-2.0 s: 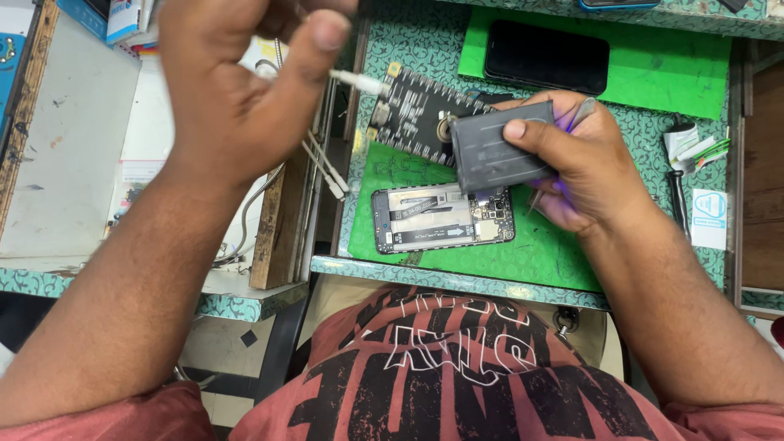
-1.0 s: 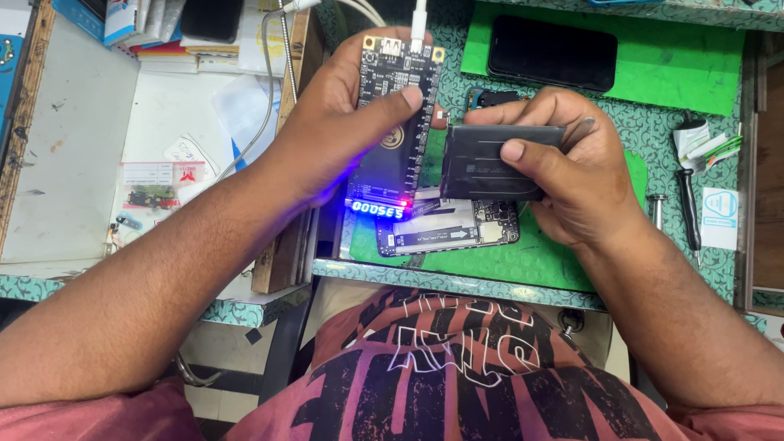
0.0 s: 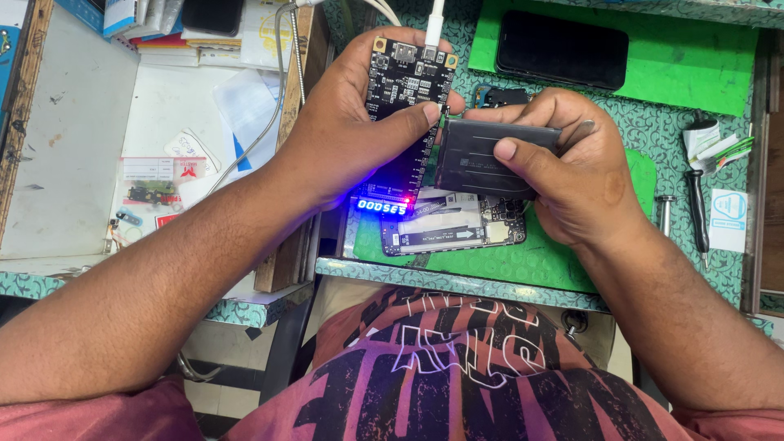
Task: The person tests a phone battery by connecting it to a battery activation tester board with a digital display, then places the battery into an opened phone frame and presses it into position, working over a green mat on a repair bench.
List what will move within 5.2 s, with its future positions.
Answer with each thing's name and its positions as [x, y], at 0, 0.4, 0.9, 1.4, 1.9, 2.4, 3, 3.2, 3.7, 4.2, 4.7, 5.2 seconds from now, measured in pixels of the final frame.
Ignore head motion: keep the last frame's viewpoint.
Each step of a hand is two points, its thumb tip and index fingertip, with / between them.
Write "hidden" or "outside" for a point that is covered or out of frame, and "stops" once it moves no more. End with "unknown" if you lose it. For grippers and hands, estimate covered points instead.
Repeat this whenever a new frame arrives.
black battery tester board with LED display: [399, 127] [395, 124] [393, 129] [395, 129] [395, 132] [392, 139] [401, 143] stops
white multi-head USB cable: [385, 10] [374, 0] outside outside outside [375, 16] hidden hidden hidden hidden hidden hidden
left hand: [432, 111]/[426, 44] [431, 107]/[422, 42] [427, 110]/[427, 45] [430, 112]/[429, 45] [430, 112]/[425, 52] [438, 115]/[428, 59] [438, 116]/[419, 70] [439, 113]/[426, 61] [439, 114]/[435, 72] [437, 114]/[437, 77] stops

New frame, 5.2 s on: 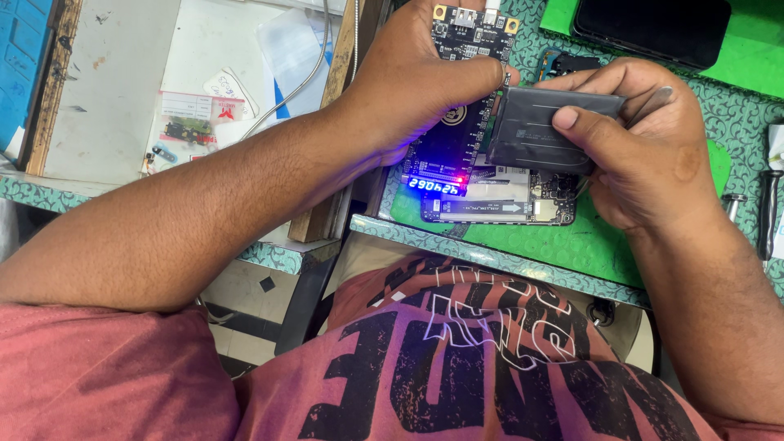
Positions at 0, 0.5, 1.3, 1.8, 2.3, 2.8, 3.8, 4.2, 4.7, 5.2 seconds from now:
left hand: [504, 74]/[503, 38] [500, 75]/[500, 39] [503, 72]/[506, 25] [502, 73]/[508, 28] [503, 73]/[508, 28] [506, 73]/[511, 19] [496, 80]/[504, 51] [495, 77]/[503, 52] [498, 72]/[507, 45] [504, 73]/[512, 47]
right hand: [562, 116]/[581, 121] [562, 114]/[581, 120] [562, 114]/[581, 117] [564, 114]/[582, 117] [565, 112]/[582, 115] [564, 112]/[583, 115] [557, 115]/[572, 109] [555, 117]/[568, 109] [562, 111]/[573, 108] [563, 110]/[570, 100]

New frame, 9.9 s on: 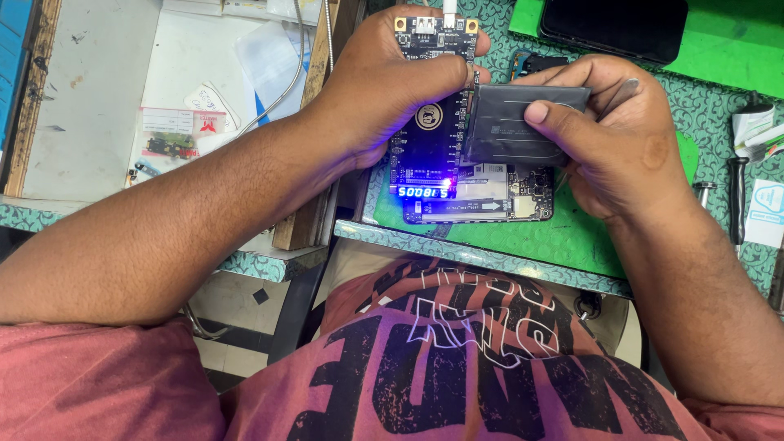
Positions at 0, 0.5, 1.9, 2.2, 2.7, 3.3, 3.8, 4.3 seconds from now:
black battery tester board with LED display: [429, 109] [430, 108] [431, 108] [438, 107] [432, 94] [211, 60] [257, 118] [262, 107]
dark gray phone battery: [526, 125] [526, 125] [526, 124] [536, 125] [552, 121] [599, 101] [664, 88] [703, 78]
metal tweezers: [614, 99] [614, 99] [614, 98] [618, 99] [629, 98] [669, 88] [678, 81] [699, 69]
white multi-head USB cable: hidden hidden hidden hidden outside outside [341, 31] [337, 14]
left hand: [466, 72]/[480, 43] [468, 73]/[479, 44] [471, 75]/[480, 43] [471, 38]/[482, 36] [461, 25]/[470, 28] [275, 36]/[267, 17] [338, 107]/[336, 97] [310, 61]/[314, 55]
right hand: [535, 109]/[540, 98] [533, 111]/[539, 99] [535, 110]/[540, 98] [539, 109]/[548, 101] [556, 106]/[572, 100] [602, 71]/[618, 68] [621, 53]/[635, 59] [637, 35]/[649, 29]

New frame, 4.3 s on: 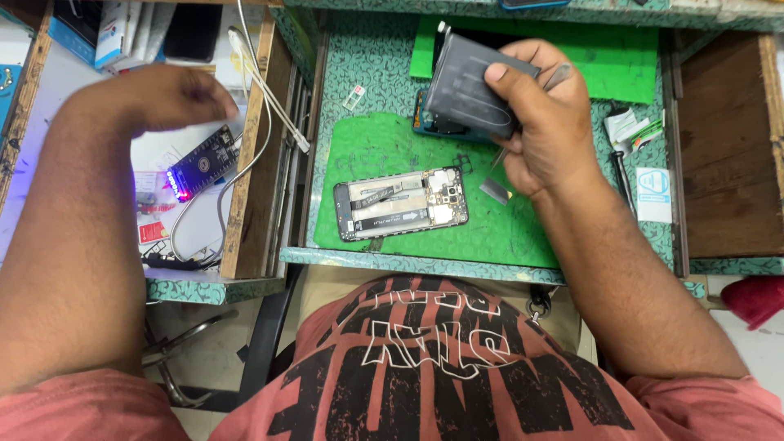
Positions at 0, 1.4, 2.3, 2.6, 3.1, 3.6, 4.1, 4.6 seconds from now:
dark gray phone battery: [480, 86] [516, 180] [516, 180] [516, 180] hidden hidden hidden hidden
opened phone frame: [401, 203] [385, 194] [411, 154] [414, 153] [419, 151] [420, 151] [423, 153] [427, 157]
metal tweezers: [548, 86] [611, 131] [508, 158] [510, 158] [513, 157] [512, 158] [516, 161] [518, 165]
left hand: [251, 116]/[257, 112] [369, 169]/[383, 154] [400, 177]/[395, 134] [400, 174]/[395, 139] [400, 169]/[393, 133] [399, 171]/[394, 142] [396, 175]/[390, 150] [398, 176]/[392, 154]
right hand: [496, 67]/[504, 61] [536, 142]/[538, 122] [462, 147]/[464, 119] [455, 149]/[466, 120] [457, 143]/[468, 114] [452, 146]/[462, 115] [454, 148]/[460, 122] [453, 153]/[461, 127]

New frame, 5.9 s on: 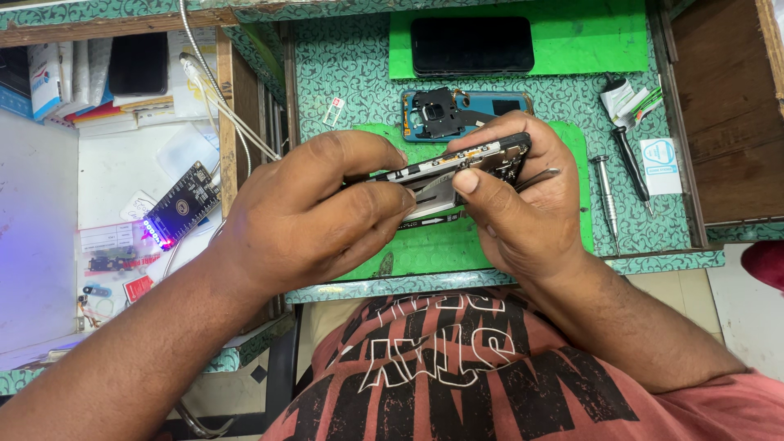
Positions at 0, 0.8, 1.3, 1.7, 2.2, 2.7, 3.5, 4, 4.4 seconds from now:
opened phone frame: [435, 183] [436, 185] [434, 192] [433, 192] [418, 172] [405, 174] [412, 169] [415, 169] [419, 170]
metal tweezers: [533, 181] [535, 188] [536, 193] [535, 192] [523, 174] [504, 181] [507, 175] [508, 178] [512, 182]
left hand: [404, 205]/[401, 192] [402, 216]/[400, 206] [391, 225]/[401, 210] [389, 226]/[404, 209] [390, 191]/[378, 168] [388, 188]/[378, 157] [397, 227]/[384, 202] stops
right hand: [464, 177]/[470, 160] [462, 189]/[473, 168] [460, 195]/[474, 176] [462, 196]/[475, 176] [466, 190]/[468, 117] [443, 203]/[451, 101] [445, 198]/[459, 99] [443, 195]/[458, 104] [444, 198]/[461, 106]

